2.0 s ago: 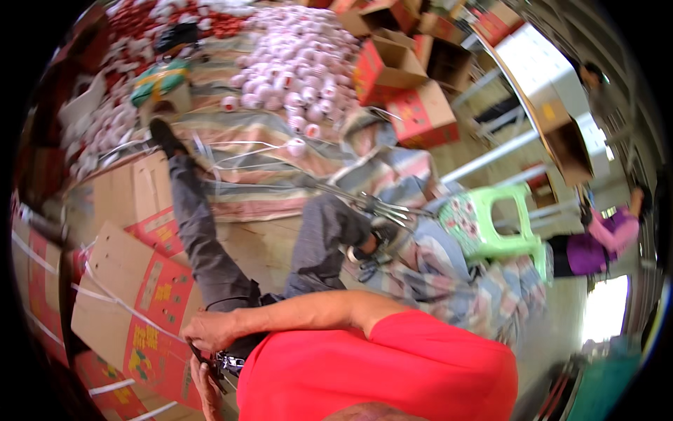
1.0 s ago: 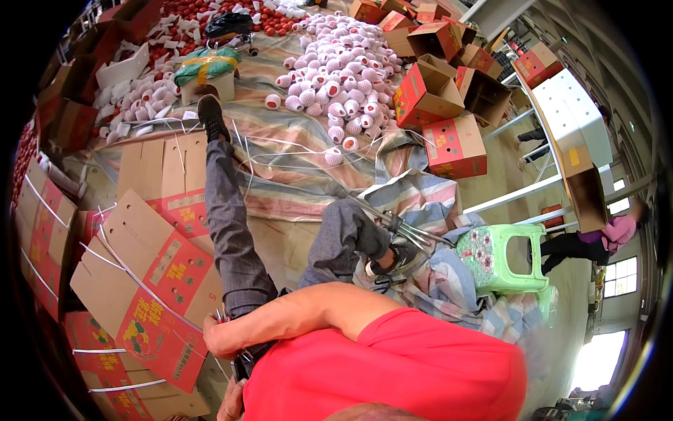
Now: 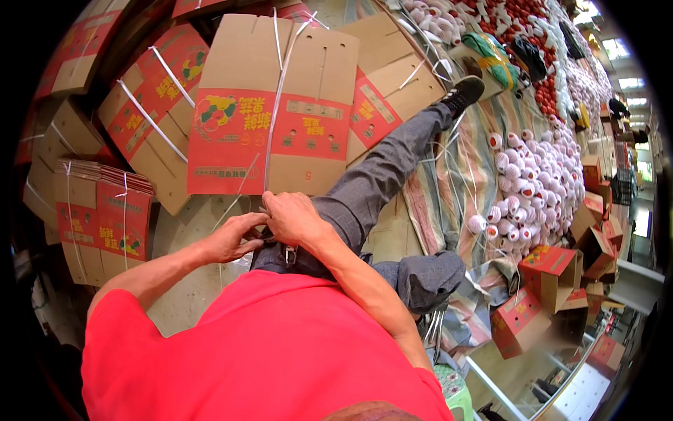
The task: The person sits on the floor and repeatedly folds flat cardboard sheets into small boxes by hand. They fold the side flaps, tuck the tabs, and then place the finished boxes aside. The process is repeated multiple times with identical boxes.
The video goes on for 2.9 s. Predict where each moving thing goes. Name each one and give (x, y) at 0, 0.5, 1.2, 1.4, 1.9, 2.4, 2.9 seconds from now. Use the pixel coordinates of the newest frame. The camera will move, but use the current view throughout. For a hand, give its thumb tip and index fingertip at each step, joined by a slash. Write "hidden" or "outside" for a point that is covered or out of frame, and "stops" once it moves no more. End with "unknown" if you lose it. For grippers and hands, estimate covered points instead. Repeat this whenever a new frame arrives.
red and brown cardboard fruit box: (276, 105) (276, 105) (283, 99) (295, 92) (335, 95) (341, 72) outside
left hand: (263, 247)/(271, 222) (229, 182)/(213, 181) (211, 182)/(206, 183) (230, 171)/(226, 172) (288, 145)/(273, 142) (300, 81)/(297, 80) (346, 40)/(347, 19)
right hand: (268, 221)/(270, 211) (313, 194)/(317, 178) (301, 190)/(302, 171) (297, 190)/(299, 165) (307, 173)/(313, 159) (347, 148)/(349, 143) (461, 126)/(463, 121)

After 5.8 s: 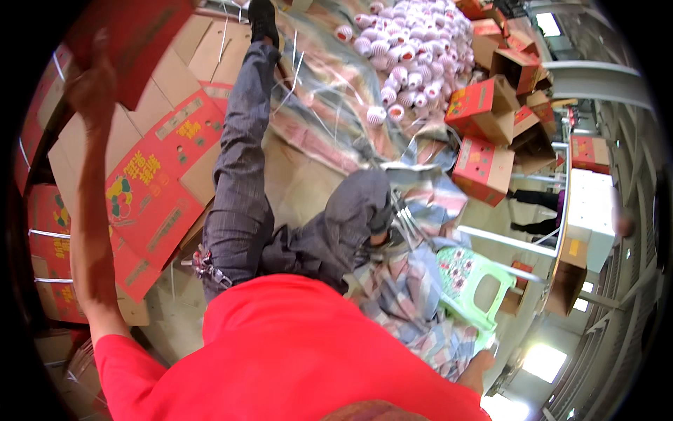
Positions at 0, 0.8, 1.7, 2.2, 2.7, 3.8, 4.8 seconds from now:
red and brown cardboard fruit box: (131, 37) (477, 188) (428, 183) (457, 184) (437, 174) (366, 163) (350, 164)
left hand: (94, 47)/(94, 42) (307, 217)/(329, 203) (408, 263)/(425, 192) (426, 227)/(456, 216) (445, 177)/(440, 154) (341, 173)/(344, 157) (361, 173)/(374, 140)
right hand: (480, 354)/(484, 354) (584, 150)/(575, 132) (535, 135)/(517, 116) (527, 139)/(520, 129) (501, 155)/(496, 127) (361, 141)/(362, 132) (364, 149)/(361, 142)

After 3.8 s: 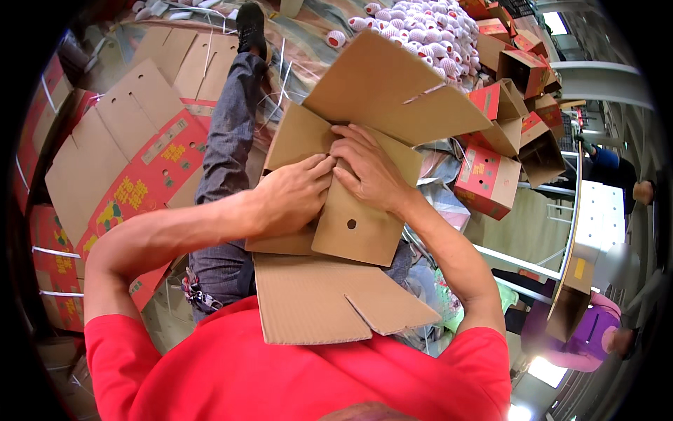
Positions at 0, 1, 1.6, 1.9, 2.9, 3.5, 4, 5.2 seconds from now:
red and brown cardboard fruit box: (342, 195) (328, 193) (317, 194) (323, 184) (325, 193) (328, 216) (313, 203) (309, 199)
left hand: (313, 207)/(317, 189) (339, 204)/(353, 167) (213, 285)/(201, 280) (282, 259)/(308, 271) (343, 63)/(348, 86) (309, 194)/(318, 173) (321, 132)/(326, 108) (307, 130)/(306, 109)
right hand: (335, 170)/(336, 160) (344, 176)/(341, 167) (313, 169)/(308, 159) (326, 178)/(315, 163) (322, 182)/(315, 168) (334, 181)/(330, 170) (308, 201)/(302, 200) (359, 189)/(381, 136)

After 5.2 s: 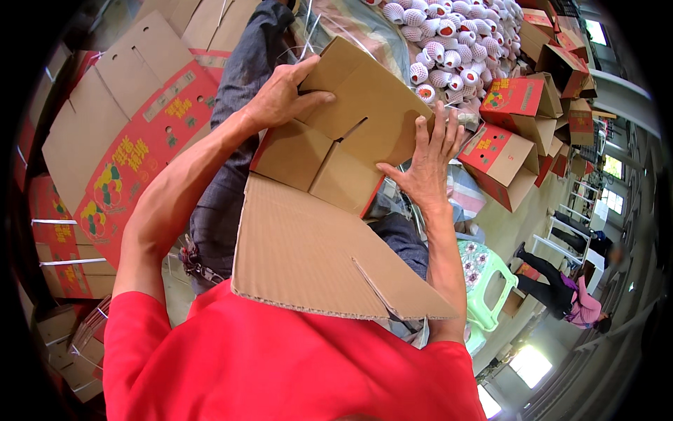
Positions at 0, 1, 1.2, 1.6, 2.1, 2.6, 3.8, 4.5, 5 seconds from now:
red and brown cardboard fruit box: (326, 174) (336, 163) (331, 168) (325, 177) (322, 178) (320, 180) (321, 172) stops
left hand: (330, 96)/(331, 70) (400, 122)/(445, 113) (390, 133)/(428, 125) (376, 127)/(429, 128) (397, 128)/(437, 109) (394, 121)/(440, 116) (302, 113)/(328, 41) (343, 88)/(410, 58) (343, 110)/(364, 97)
right hand: (382, 166)/(417, 113) (384, 156)/(447, 139) (352, 165)/(373, 142) (348, 170)/(365, 149) (344, 174)/(370, 147) (363, 160)/(399, 142) (369, 155)/(385, 130) (368, 157)/(379, 137) (392, 146)/(435, 108)

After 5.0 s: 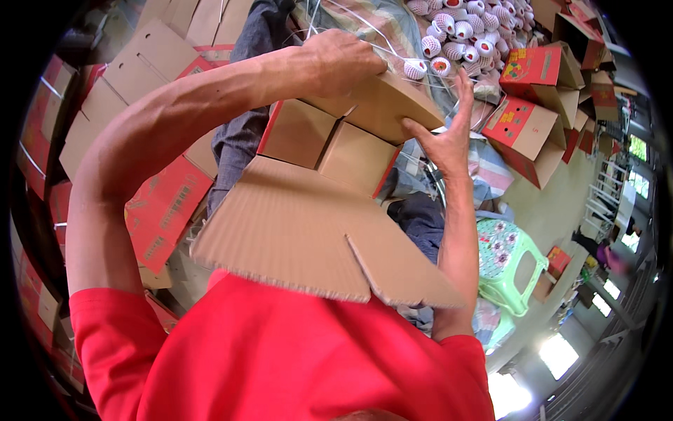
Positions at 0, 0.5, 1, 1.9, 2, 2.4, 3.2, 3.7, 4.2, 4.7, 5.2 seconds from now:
red and brown cardboard fruit box: (331, 147) (332, 154) (328, 142) (351, 139) (342, 140) (342, 153) (339, 189) (355, 189) (359, 182) (377, 177) (383, 171)
left hand: (349, 84)/(370, 70) (337, 138)/(365, 90) (252, 109)/(248, 66) (310, 128)/(355, 105) (287, 142)/(327, 115) (286, 164)/(322, 137) (295, 191)/(317, 165) (314, 165)/(332, 147) (323, 207)/(323, 180) (340, 170)/(332, 151) (349, 166)/(341, 150)
right hand: (403, 117)/(445, 74) (363, 145)/(385, 106) (360, 141)/(384, 101) (373, 137)/(386, 109) (373, 135)/(383, 108) (393, 159)/(411, 133) (363, 234)/(365, 227) (378, 228)/(380, 219) (380, 227)/(384, 218) (395, 232)/(402, 221) (372, 248)/(393, 214)

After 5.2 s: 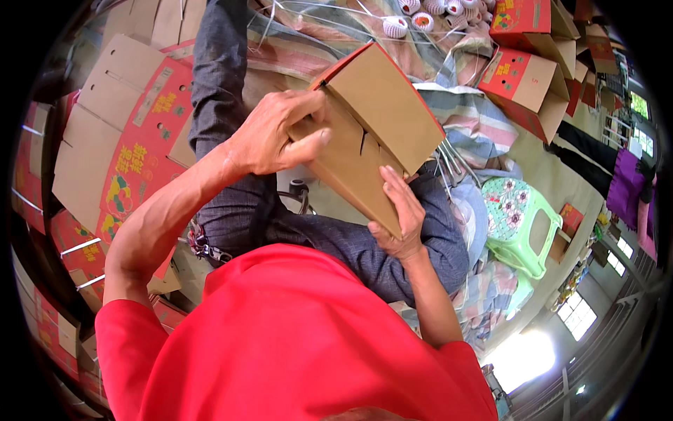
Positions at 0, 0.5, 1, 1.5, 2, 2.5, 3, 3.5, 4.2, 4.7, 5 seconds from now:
red and brown cardboard fruit box: (366, 137) (370, 130) (358, 134) (361, 127) (372, 129) (374, 108) (353, 107) (349, 106) stops
left hand: (323, 136)/(313, 121) (360, 97)/(336, 95) (346, 94)/(327, 43) (335, 75)/(339, 65) (317, 92)/(313, 97) (289, 145)/(316, 112) (306, 177)/(314, 169) (316, 120)/(329, 89) (318, 118)/(326, 109) (323, 111)/(324, 107) (328, 112)/(330, 107)
right hand: (367, 224)/(387, 182) (391, 199)/(397, 167) (399, 160)/(432, 157) (408, 156)/(410, 147) (432, 177)/(420, 168) (397, 123)/(386, 118) (453, 140)/(443, 134) (355, 124)/(376, 99) (349, 131)/(349, 130) (327, 138)/(348, 134) (320, 138)/(333, 138)

